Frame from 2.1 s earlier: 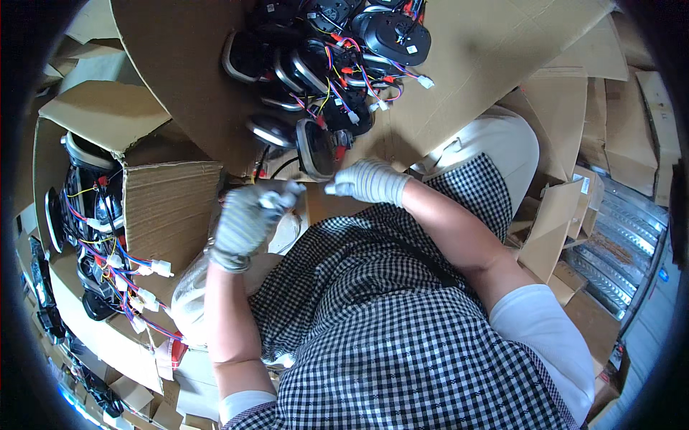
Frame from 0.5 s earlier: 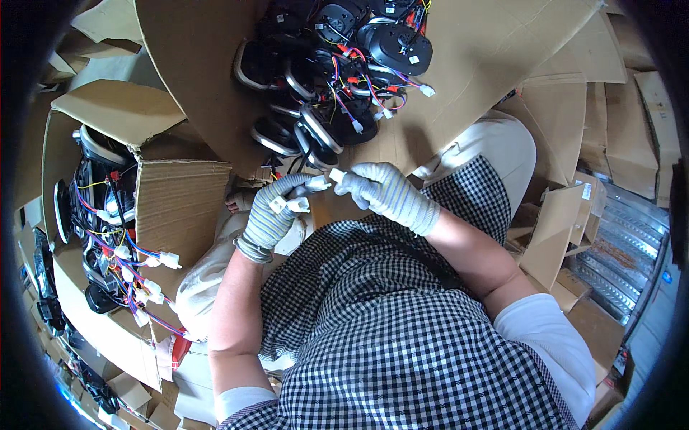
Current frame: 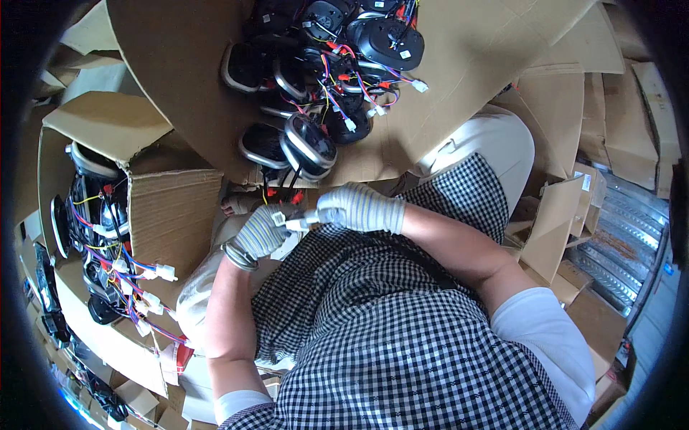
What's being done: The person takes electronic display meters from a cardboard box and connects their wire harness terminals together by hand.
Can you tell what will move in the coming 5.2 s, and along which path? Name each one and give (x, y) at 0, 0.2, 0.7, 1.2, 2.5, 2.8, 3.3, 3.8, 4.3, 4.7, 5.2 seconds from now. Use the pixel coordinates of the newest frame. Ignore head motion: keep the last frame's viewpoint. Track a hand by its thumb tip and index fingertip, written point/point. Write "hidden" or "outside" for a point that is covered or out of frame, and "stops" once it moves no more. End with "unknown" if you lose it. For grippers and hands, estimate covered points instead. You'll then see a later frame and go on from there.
bunch of black display meters with wires: (286, 147) (289, 147) (290, 148) (275, 160) (271, 133) (271, 137) (271, 136) (272, 136) (269, 135) (264, 133) (273, 138)
black oval display meter with silver rim: hidden hidden hidden hidden (261, 68) (261, 68) (261, 68) (261, 68) (261, 68) (251, 65) (275, 98)
white test plug on cable: (311, 217) (310, 223) (307, 224) hidden (343, 172) (321, 179) (317, 201) (319, 205) (330, 195) (339, 187) (354, 175)
left hand: (293, 229)/(300, 214) (292, 236)/(300, 221) (282, 238)/(295, 221) (280, 225)/(276, 207) (295, 194)/(304, 180) (296, 196)/(301, 179) (309, 218)/(311, 206) (312, 224)/(308, 209) (309, 218)/(317, 199) (298, 198)/(303, 178) (310, 211)/(313, 191)
right hand: (318, 220)/(323, 218) (316, 226)/(324, 224) (314, 228)/(316, 225) (317, 128)/(326, 131) (352, 173)/(346, 176) (329, 181)/(324, 186) (322, 201)/(317, 207) (321, 206)/(319, 210) (333, 157)/(340, 163) (323, 168)/(318, 165) (362, 177)/(353, 190)

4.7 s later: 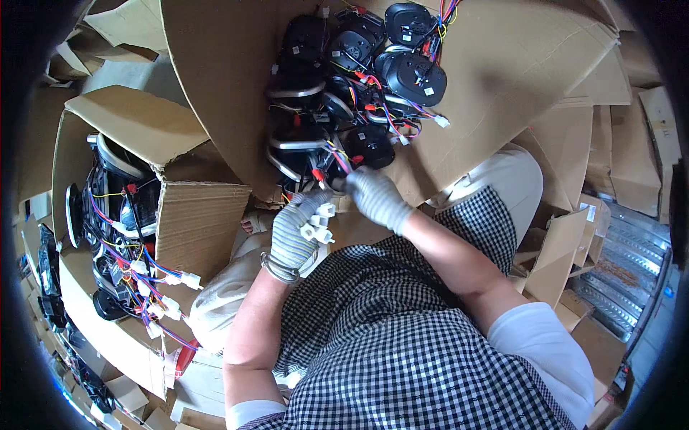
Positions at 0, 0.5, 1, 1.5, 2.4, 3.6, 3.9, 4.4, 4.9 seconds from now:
bunch of black display meters with wires: (298, 154) (308, 160) (314, 162) (314, 156) (314, 159) (294, 149) (309, 163) (308, 153) (316, 153)
black oval display meter with silver rim: (296, 88) (331, 128) (336, 128) (337, 124) (330, 129) hidden hidden (320, 127) (345, 124)
white test plug on cable: (366, 212) (382, 202) (346, 211) (350, 220) (348, 236) hidden hidden hidden (368, 204)
left hand: (325, 219)/(331, 201) (336, 233)/(341, 214) (335, 229)/(336, 211) (338, 235)/(337, 214) (342, 251)/(334, 239) (350, 195)/(346, 187) (352, 202)/(350, 196) (358, 242)/(366, 221) (339, 216)/(347, 203)
right hand: (347, 193)/(342, 189) (390, 205)/(379, 216) (366, 206)/(351, 214) (361, 215)/(349, 228) (354, 226)/(354, 239) (374, 124)/(372, 119) (384, 135)/(379, 133) (366, 246)/(368, 240) (376, 205)/(366, 213)

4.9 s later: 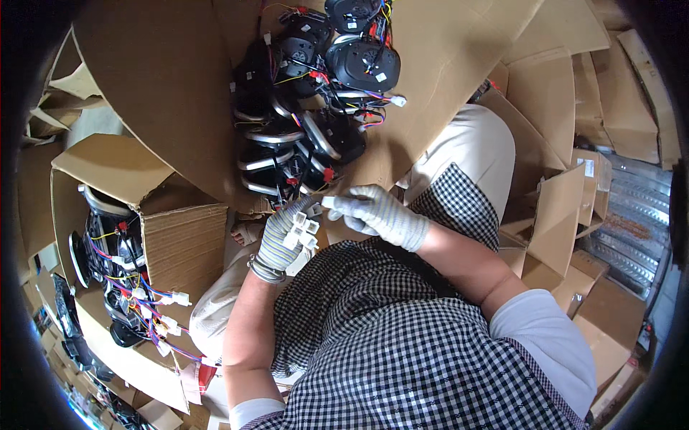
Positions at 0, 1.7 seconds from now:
white test plug on cable: (328, 202) (340, 169)
left hand: (308, 217)/(315, 203) (325, 236)/(326, 227)
right hand: (335, 201)/(330, 211) (335, 172)/(338, 188)

